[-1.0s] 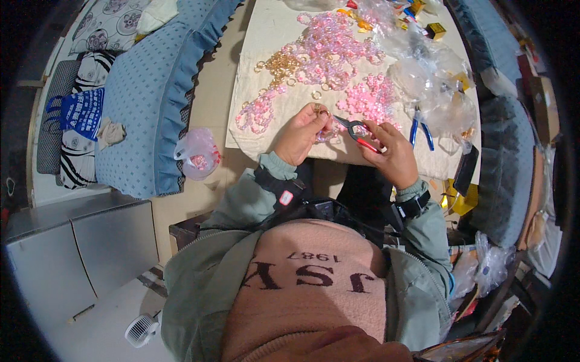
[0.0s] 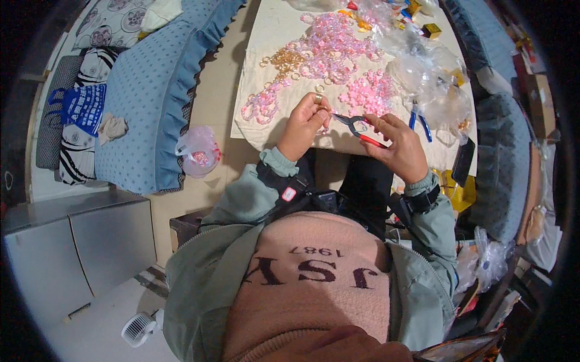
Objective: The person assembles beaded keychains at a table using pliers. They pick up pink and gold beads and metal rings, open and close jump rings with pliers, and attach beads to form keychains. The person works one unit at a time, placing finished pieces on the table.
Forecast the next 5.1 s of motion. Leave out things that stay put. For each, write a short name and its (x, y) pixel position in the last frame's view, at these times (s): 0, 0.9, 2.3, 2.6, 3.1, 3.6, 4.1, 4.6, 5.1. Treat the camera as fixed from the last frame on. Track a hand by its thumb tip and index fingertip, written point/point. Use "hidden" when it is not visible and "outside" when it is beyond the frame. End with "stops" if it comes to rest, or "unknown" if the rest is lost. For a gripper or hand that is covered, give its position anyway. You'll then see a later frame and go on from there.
red-handled pliers: (355, 128) (358, 129) (358, 135) (358, 135) (357, 135) (358, 136) (354, 140) (353, 142) (351, 145)
left hand: (326, 111)/(328, 108) (330, 117)/(338, 112) (331, 125)/(331, 120) (330, 128)/(326, 129) (330, 125)/(330, 118) (331, 124)/(331, 124) (326, 124)/(327, 121) stops
right hand: (368, 143)/(369, 116) (369, 148)/(372, 122) (371, 155)/(373, 127) (374, 156)/(374, 125) (371, 158)/(374, 125) (372, 160)/(375, 126) (361, 158)/(364, 136) (355, 160)/(360, 144) (352, 161)/(350, 151)

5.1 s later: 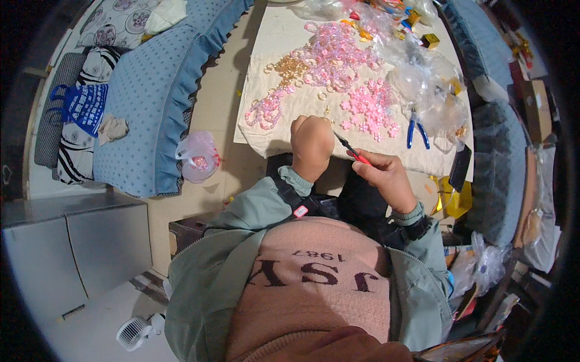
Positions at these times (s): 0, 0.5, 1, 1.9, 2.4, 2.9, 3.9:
red-handled pliers: (353, 151) (350, 150) (358, 142) (362, 131) (365, 131) (371, 133) (394, 139)
pink beaded keychain with gold ring: hidden hidden (327, 127) (295, 112) (285, 104) (272, 105) hidden
left hand: (327, 130)/(327, 127) (327, 130)/(327, 127) (331, 127)/(332, 118) (291, 104)/(295, 108) (277, 90)/(280, 94) (264, 91)/(266, 91) (344, 116)/(346, 109)
right hand: (354, 167)/(352, 157) (357, 165)/(348, 160) (361, 158)/(365, 144) (363, 149)/(369, 131) (365, 151)/(372, 128) (372, 153)/(378, 130) (394, 155)/(402, 136)

